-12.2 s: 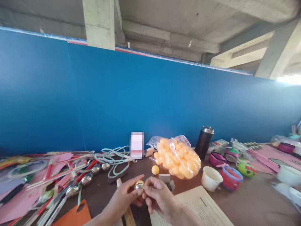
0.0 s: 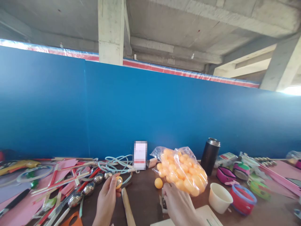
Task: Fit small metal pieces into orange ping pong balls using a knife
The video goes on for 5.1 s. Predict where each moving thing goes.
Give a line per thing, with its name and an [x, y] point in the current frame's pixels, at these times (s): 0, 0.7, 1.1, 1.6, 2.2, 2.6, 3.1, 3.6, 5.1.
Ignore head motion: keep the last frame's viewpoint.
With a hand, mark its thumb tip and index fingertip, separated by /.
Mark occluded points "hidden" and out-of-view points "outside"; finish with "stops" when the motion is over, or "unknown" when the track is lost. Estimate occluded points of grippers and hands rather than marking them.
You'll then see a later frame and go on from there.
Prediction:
orange ping pong ball studded with metal tacks: [118, 182] [144, 212] [145, 214] [144, 213] [143, 210] [138, 200] [140, 198] [140, 203] [139, 204]
left hand: [116, 177]/[118, 174] [146, 192]/[149, 203] [149, 196]/[147, 205] [147, 194]/[147, 203] [145, 191]/[148, 202] [137, 184]/[144, 190] [138, 186]/[145, 188] [139, 188]/[149, 192] [139, 189]/[148, 197]
right hand: [169, 195]/[165, 196] [149, 192]/[150, 192] [149, 193]/[149, 193] [150, 196]/[147, 200] [150, 195]/[148, 195] [152, 192]/[150, 192] [145, 198]/[145, 201] [145, 197]/[146, 203] [145, 200]/[148, 205]

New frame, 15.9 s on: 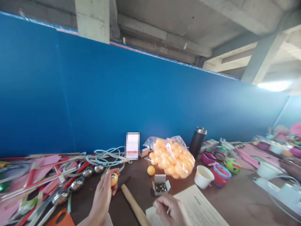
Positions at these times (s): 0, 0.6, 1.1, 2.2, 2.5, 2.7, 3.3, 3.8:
orange ping pong ball studded with metal tacks: [113, 180] [114, 180] [115, 180] [115, 180] [125, 182] [134, 191] [137, 192] [137, 193]
left hand: [111, 171]/[119, 169] [112, 171]/[119, 170] [113, 171]/[120, 170] [114, 170]/[120, 170] [123, 173]/[129, 172] [132, 177]/[140, 180] [136, 182]/[142, 181] [138, 183]/[144, 182]

